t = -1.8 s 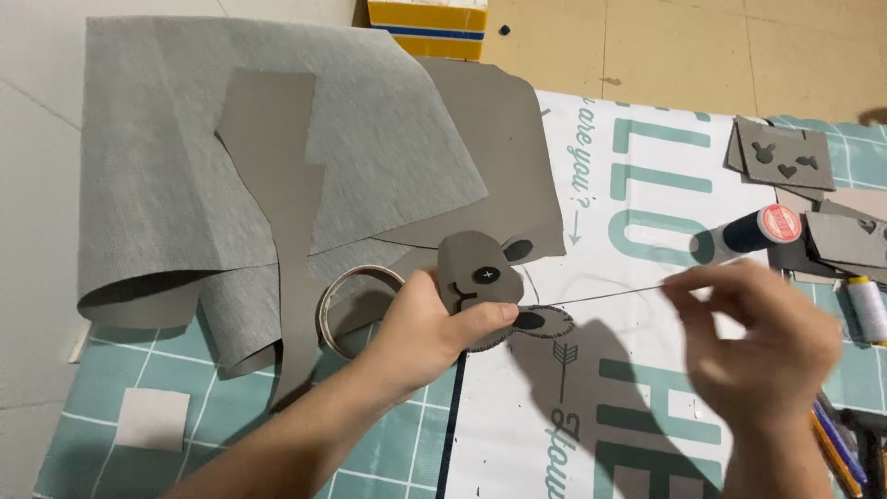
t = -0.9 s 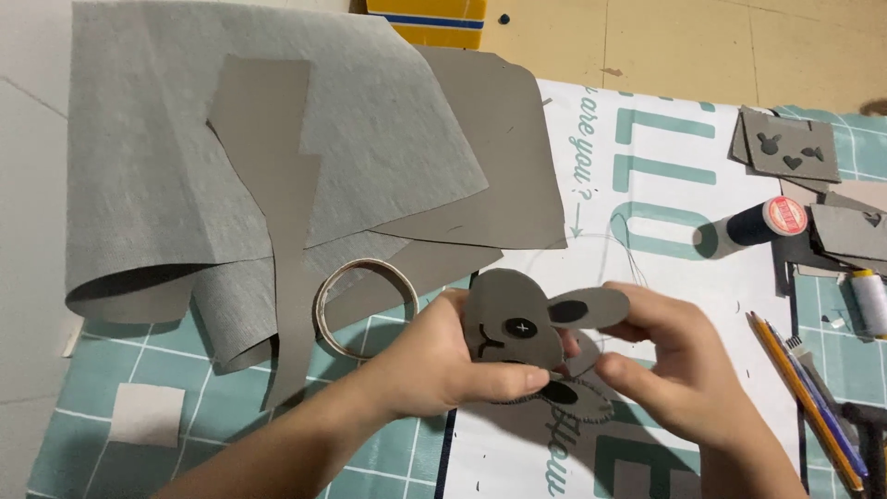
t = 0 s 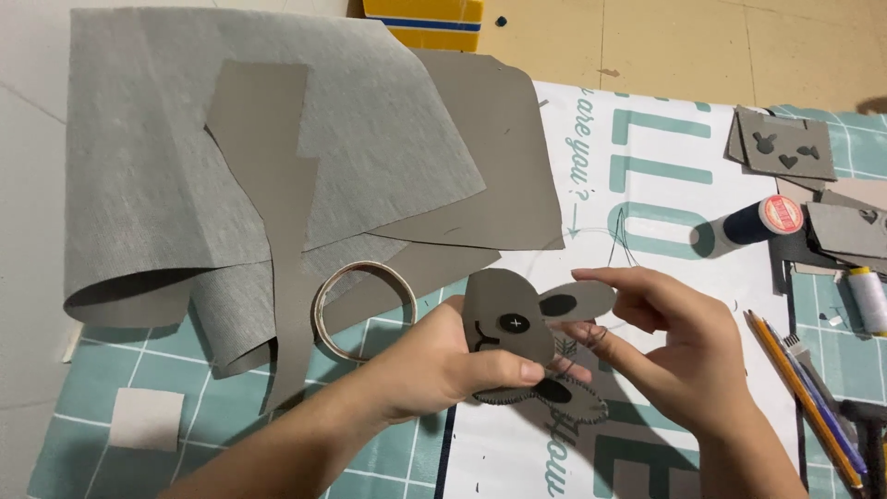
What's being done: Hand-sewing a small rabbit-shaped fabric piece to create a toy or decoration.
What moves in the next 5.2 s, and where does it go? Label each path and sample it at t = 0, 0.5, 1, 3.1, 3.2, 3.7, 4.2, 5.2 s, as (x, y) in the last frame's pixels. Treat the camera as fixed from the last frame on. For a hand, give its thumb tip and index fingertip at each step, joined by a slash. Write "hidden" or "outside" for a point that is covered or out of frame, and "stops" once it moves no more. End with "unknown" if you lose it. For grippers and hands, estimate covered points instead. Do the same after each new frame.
gray rabbit-shaped fabric piece: (514, 331) (503, 312) (489, 300) (488, 300) (484, 294) (501, 317) (509, 298) (480, 274)
sewing needle with black thread: (579, 328) (599, 345) (657, 287) hidden (819, 244) (567, 333) (559, 342) (624, 330)
left hand: (543, 368)/(574, 332) (532, 348)/(534, 327) (523, 329)/(514, 306) (520, 324)/(518, 315) (518, 321)/(515, 314) (534, 348)/(520, 331) (530, 328)/(499, 350) (516, 310)/(511, 326)
right hand: (578, 326)/(584, 277) (594, 353)/(609, 339) (667, 282)/(698, 309) unknown

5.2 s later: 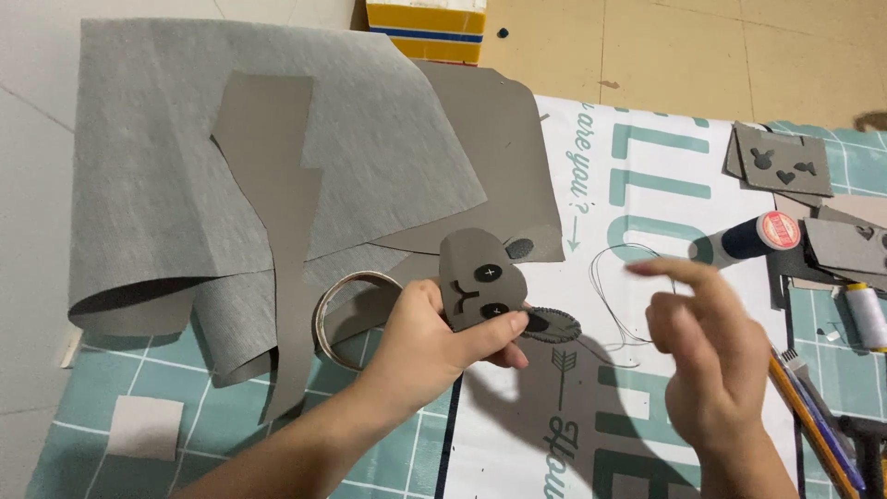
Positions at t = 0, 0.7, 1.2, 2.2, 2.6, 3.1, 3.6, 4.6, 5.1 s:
gray rabbit-shaped fabric piece: (488, 283) (496, 290) (482, 276) (483, 275) (495, 287) (499, 275) (498, 281) (534, 394) (531, 393)
sewing needle with black thread: (631, 340) (562, 356) (597, 350) (568, 313) (543, 317) (565, 322) (640, 348) (594, 361) (585, 363)
left hand: (524, 319)/(518, 334) (523, 325)/(438, 336) (514, 307)/(521, 313) (522, 305)/(522, 303) (527, 314)/(523, 320) (521, 310)/(532, 303) (522, 313)/(515, 310) (514, 364)/(558, 373) (517, 363)/(558, 374)
right hand: (667, 316)/(626, 285) (579, 370)/(600, 403) (618, 342)/(615, 340) (582, 313)/(558, 318) (543, 326)/(541, 322) (555, 337)/(563, 332) (662, 289)/(654, 227) (638, 334)/(602, 360) (629, 328)/(598, 354)

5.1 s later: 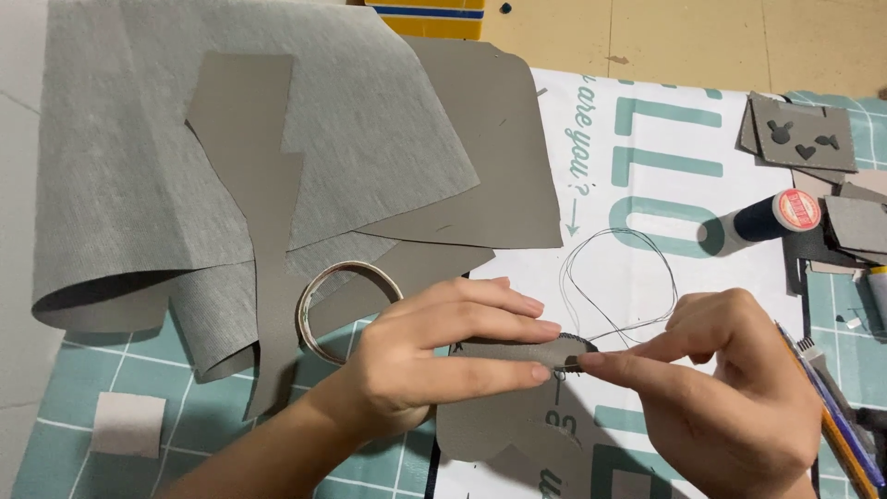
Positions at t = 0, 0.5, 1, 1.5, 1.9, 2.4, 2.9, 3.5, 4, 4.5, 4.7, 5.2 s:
gray rabbit-shaped fabric piece: (510, 399) (511, 401) (509, 393) (504, 313) (501, 305) (491, 290) (500, 301) (495, 296) (474, 271) (459, 327) (413, 334) (484, 295)
sewing needle with black thread: (577, 360) (577, 359) (571, 353) (558, 344) (549, 333) (534, 318) (545, 329) (538, 326) (567, 286) (631, 290) (705, 242) (660, 288)
left hand: (492, 367)/(542, 375) (489, 367)/(543, 374) (506, 352)/(538, 342) (529, 356)/(523, 360) (526, 342)/(521, 352) (520, 328)/(493, 331) (527, 339)/(521, 336) (524, 334)/(512, 337) (510, 301)/(509, 312) (467, 393)/(497, 398) (416, 397)/(457, 382) (512, 335)/(522, 334)
right hand: (626, 323)/(590, 352) (634, 322)/(588, 349) (619, 321)/(584, 346) (568, 337)/(563, 341) (552, 342)/(549, 342) (542, 329)/(532, 325) (554, 327)/(552, 336) (568, 357)/(539, 336) (592, 300)/(565, 286) (731, 250)/(734, 275) (750, 225)/(760, 239) (704, 240)/(695, 206)

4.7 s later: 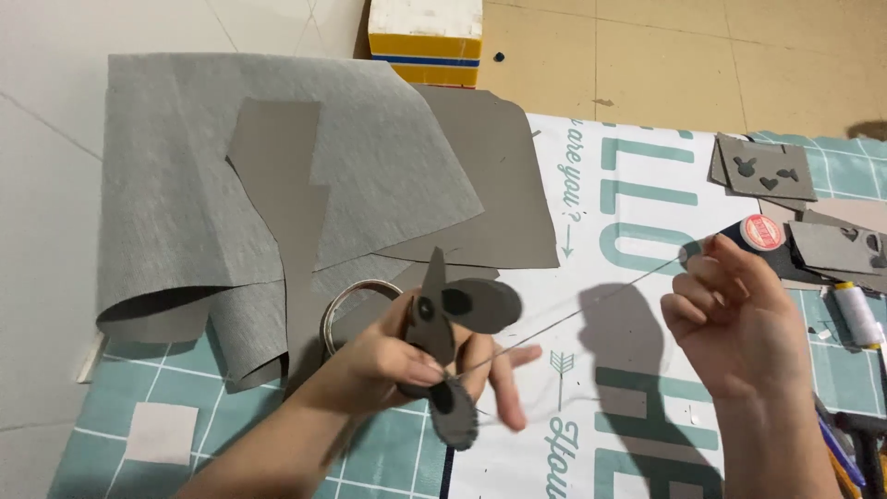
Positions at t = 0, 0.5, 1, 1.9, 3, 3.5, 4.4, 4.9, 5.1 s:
gray rabbit-shaped fabric piece: (437, 327) (490, 305) (507, 321) (514, 328) (510, 325) (508, 314) (503, 305) (492, 300) (489, 300)
sewing needle with black thread: (679, 261) (642, 300) (540, 349) (668, 294) hidden (553, 332) (603, 324) (722, 272) (722, 269)
left hand: (441, 376)/(473, 368) (515, 338)/(523, 339) (526, 358)/(530, 363) (537, 365)/(527, 376) (532, 364)/(532, 358) (534, 348)/(551, 328) (527, 333)/(523, 329) (520, 332)/(521, 319) (521, 334)/(523, 319)
right hand: (715, 245)/(724, 257) (676, 257)/(667, 229) (549, 354)/(549, 353) (732, 261)/(752, 272) unknown

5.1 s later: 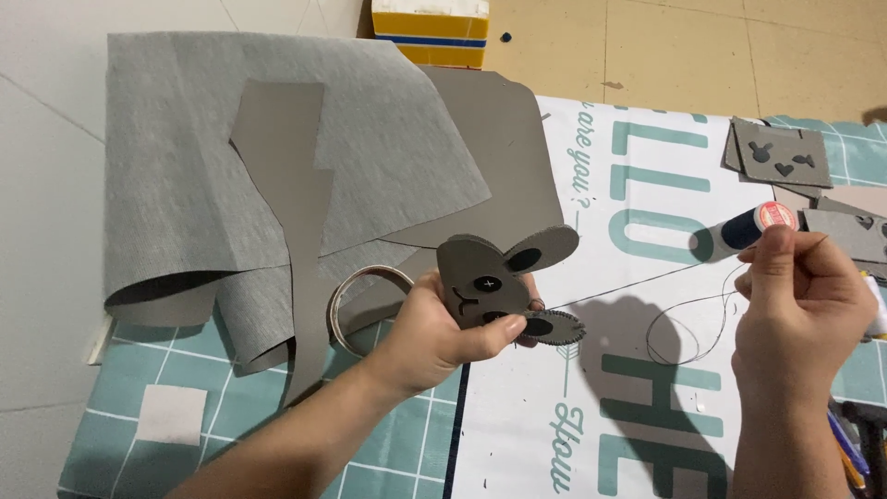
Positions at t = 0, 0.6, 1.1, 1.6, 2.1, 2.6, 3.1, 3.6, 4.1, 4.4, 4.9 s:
gray rabbit-shaped fabric piece: (491, 288) (481, 270) (513, 309) (519, 315) (495, 290) (494, 290) (499, 291) (491, 278) (494, 278) (473, 253) (495, 272)
sewing needle with black thread: (732, 258) (686, 364) (562, 332) (559, 337) (534, 340) (547, 345) (568, 352) (568, 342) (560, 357) (569, 308) (578, 321)
left hand: (523, 323)/(526, 308) (514, 299)/(514, 288) (539, 340)/(528, 336) (543, 348)/(550, 330) (524, 310)/(529, 294) (525, 308)/(531, 301) (528, 314)/(528, 308) (520, 304)/(522, 298) (520, 297)/(514, 291) (503, 276)/(499, 273) (524, 301)/(520, 295)
right hand: (780, 228)/(758, 257) (852, 385)/(821, 396) (583, 343)/(575, 333) (565, 344)/(574, 349) (545, 350)/(546, 360) (550, 377)/(552, 378) (586, 373)/(593, 373) (580, 362)/(606, 382) (572, 380)/(607, 398) (578, 328)/(573, 301) (572, 322)/(564, 308)

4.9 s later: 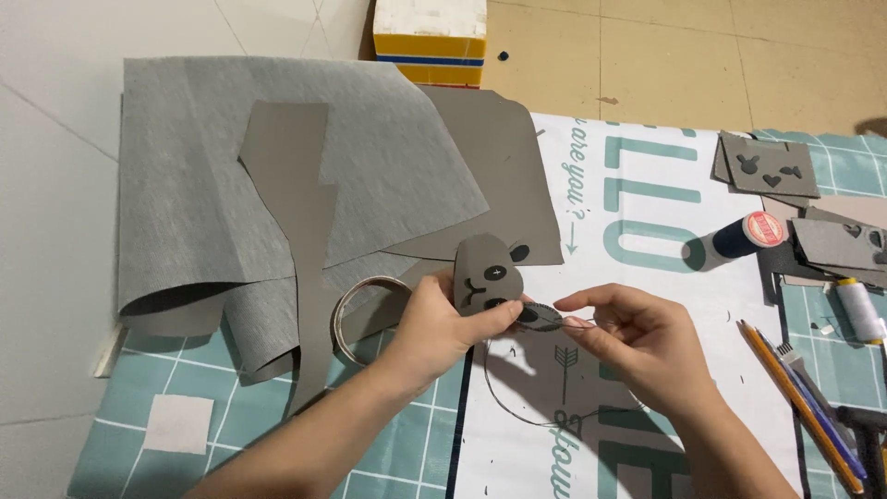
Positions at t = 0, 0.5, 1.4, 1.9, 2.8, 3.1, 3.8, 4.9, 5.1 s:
gray rabbit-shaped fabric piece: (492, 279) (487, 279) (489, 277) (515, 307) (532, 373) (533, 373) (530, 325) (527, 311) (523, 305)
sewing needle with black thread: (574, 326) (555, 321) (645, 268) (691, 300) (585, 345) (584, 346) (578, 339) (565, 345) (559, 335)
left hand: (520, 307)/(517, 302) (522, 303)/(504, 289) (522, 302)/(515, 290) (530, 324)/(534, 308) (516, 343)/(555, 357) (517, 342)/(555, 355) (548, 353)/(546, 338) (543, 342)/(535, 332) (539, 336)/(529, 324)
right hand: (567, 327)/(560, 314) (560, 330)/(556, 328) (657, 262)/(662, 273) (718, 254)/(716, 220) (629, 316)/(599, 341) (627, 317)/(599, 340) (600, 325)/(589, 336) (560, 340)/(562, 347) (556, 348)/(560, 341)

